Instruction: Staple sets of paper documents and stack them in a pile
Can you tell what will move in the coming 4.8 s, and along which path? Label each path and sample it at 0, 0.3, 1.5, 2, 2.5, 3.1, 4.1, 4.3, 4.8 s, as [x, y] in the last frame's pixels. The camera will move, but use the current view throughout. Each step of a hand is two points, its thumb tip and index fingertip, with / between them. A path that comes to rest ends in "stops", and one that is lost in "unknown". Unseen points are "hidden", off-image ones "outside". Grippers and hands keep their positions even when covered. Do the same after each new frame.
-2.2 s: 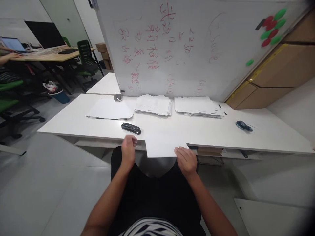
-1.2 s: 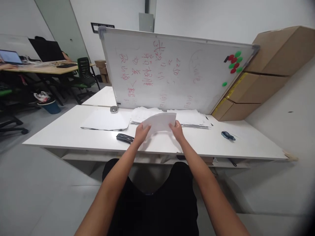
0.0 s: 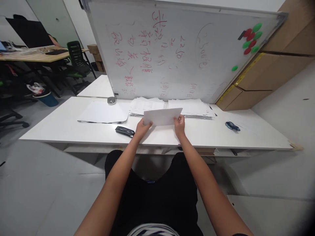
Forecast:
blank white paper set: [162, 117] [162, 115] [150, 146] [148, 148] [141, 151] [143, 148] [145, 144] [154, 135] [164, 112]
left hand: [152, 122]/[150, 118] [151, 122]/[152, 120] [125, 134]/[125, 126] [125, 134]/[125, 127] [124, 125]/[126, 123] [137, 120]/[135, 125] [129, 129]/[128, 125] [130, 129]/[127, 124] [133, 132]/[126, 130]
right hand: [175, 117]/[177, 115] [172, 120]/[171, 119] [164, 154]/[163, 153] [162, 155]/[162, 150] [155, 158]/[154, 152] [154, 157]/[160, 166] [160, 146]/[159, 143] [168, 135]/[167, 133] [174, 116]/[175, 113]

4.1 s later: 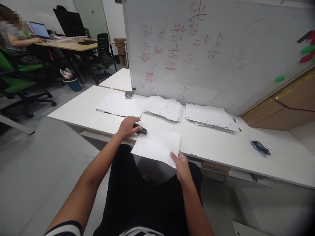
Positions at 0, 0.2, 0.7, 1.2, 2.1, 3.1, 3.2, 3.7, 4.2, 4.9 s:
black stapler: [138, 128] [139, 127] [142, 125] [143, 125] [143, 123] stops
blank white paper set: [157, 146] [168, 139] [180, 115] [177, 117] [208, 114] stops
right hand: [172, 151]/[170, 147] [183, 141]/[180, 138] [192, 121]/[192, 118] [191, 121]/[190, 118] [176, 111]/[177, 105] [169, 118]/[164, 117] [168, 118]/[164, 118] [167, 119]/[165, 116] [168, 116]/[168, 108] [167, 120]/[167, 111]

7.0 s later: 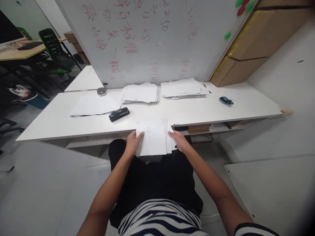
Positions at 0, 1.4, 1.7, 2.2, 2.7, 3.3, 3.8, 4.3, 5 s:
black stapler: [119, 115] [119, 115] [119, 115] [119, 115] [119, 115] [119, 115] [125, 117] [126, 119] [125, 120]
paper set with printed text: [154, 137] [192, 115] [176, 111] [160, 95] [150, 106] [163, 125] [164, 124] [151, 128] [145, 130]
left hand: [144, 132]/[142, 133] [164, 103]/[163, 99] [162, 114]/[161, 118] [151, 107]/[145, 105] [143, 116]/[139, 111] [147, 123]/[138, 116] [130, 118]/[126, 114] [130, 120]/[128, 116] [130, 119]/[128, 112]
right hand: [168, 131]/[166, 132] [202, 123]/[200, 121] [188, 119]/[184, 118] [166, 108]/[165, 107] [158, 114]/[160, 114] [171, 129]/[172, 128] [177, 128]/[177, 127] [163, 126]/[162, 125] [158, 127]/[156, 127]

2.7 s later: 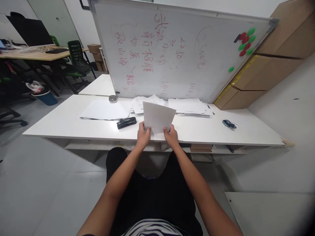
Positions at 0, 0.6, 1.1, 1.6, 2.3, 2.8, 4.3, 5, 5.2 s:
black stapler: [127, 123] [127, 123] [133, 125] [133, 128] stops
paper set with printed text: [158, 118] [168, 139] [170, 137] [156, 139] [151, 140] [153, 134] [163, 139] [170, 140] [170, 142]
left hand: [151, 127]/[147, 122] [155, 135]/[146, 127] [137, 127]/[134, 123] [137, 129]/[136, 125] [138, 128]/[137, 121] [151, 119]/[147, 113] [156, 142]/[158, 141] [159, 134]/[156, 141] [161, 139]/[160, 139]
right hand: [165, 127]/[166, 128] [177, 144]/[177, 143] [183, 143]/[182, 143] [169, 140]/[167, 139] [164, 140]/[161, 139] [167, 135]/[168, 134] [171, 135]/[172, 131] [182, 141]/[182, 138] [180, 140]/[181, 138]

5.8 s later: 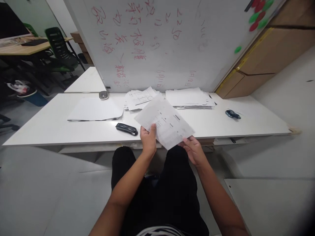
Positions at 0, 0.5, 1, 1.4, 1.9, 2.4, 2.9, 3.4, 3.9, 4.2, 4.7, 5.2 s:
paper set with printed text: [164, 122] [183, 94] [187, 98] stops
paper set with printed table and stamp: [141, 99] [141, 99] [141, 99] [141, 98] [142, 100] [142, 99] [141, 100] [147, 101] [156, 132] [159, 132] [161, 141] [162, 148]
left hand: [154, 123]/[150, 120] [144, 128]/[142, 121] [132, 124]/[130, 127] [131, 123]/[129, 127] [130, 123]/[129, 127] [130, 123]/[128, 127] [130, 123]/[128, 127] [131, 123]/[129, 127] [127, 129]/[121, 123] [137, 141]/[141, 146] [145, 150]/[144, 157] [147, 154]/[148, 153]
right hand: [182, 138]/[179, 135] [196, 98]/[195, 100] [153, 100]/[155, 95] [145, 106]/[147, 102] [146, 105]/[146, 104] [151, 101]/[150, 103] [150, 102]/[149, 104] [158, 100]/[157, 99] [166, 146]/[164, 137] [182, 142]/[179, 145] [179, 143]/[179, 145] [178, 153]/[175, 150]

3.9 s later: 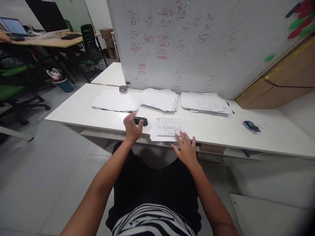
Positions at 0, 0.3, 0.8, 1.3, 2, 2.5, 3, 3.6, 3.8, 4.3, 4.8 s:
paper set with printed table and stamp: [167, 129] [171, 131] [172, 139] [172, 145] [180, 131] [171, 122] [173, 130] [171, 149] stops
left hand: [142, 122]/[137, 116] [149, 135]/[151, 140] [155, 144]/[153, 151] [157, 148]/[156, 148] [158, 141]/[157, 136] [152, 132]/[151, 131] [153, 139]/[154, 139] [153, 151]/[154, 154] [152, 152]/[153, 156] [151, 152]/[152, 156] [143, 129]/[141, 124]
right hand: [175, 144]/[174, 136] [192, 143]/[188, 146] [188, 143]/[188, 146] [186, 152]/[183, 149] [193, 141]/[191, 137] [180, 132]/[178, 131] [182, 139]/[182, 144] [183, 153]/[178, 152] stops

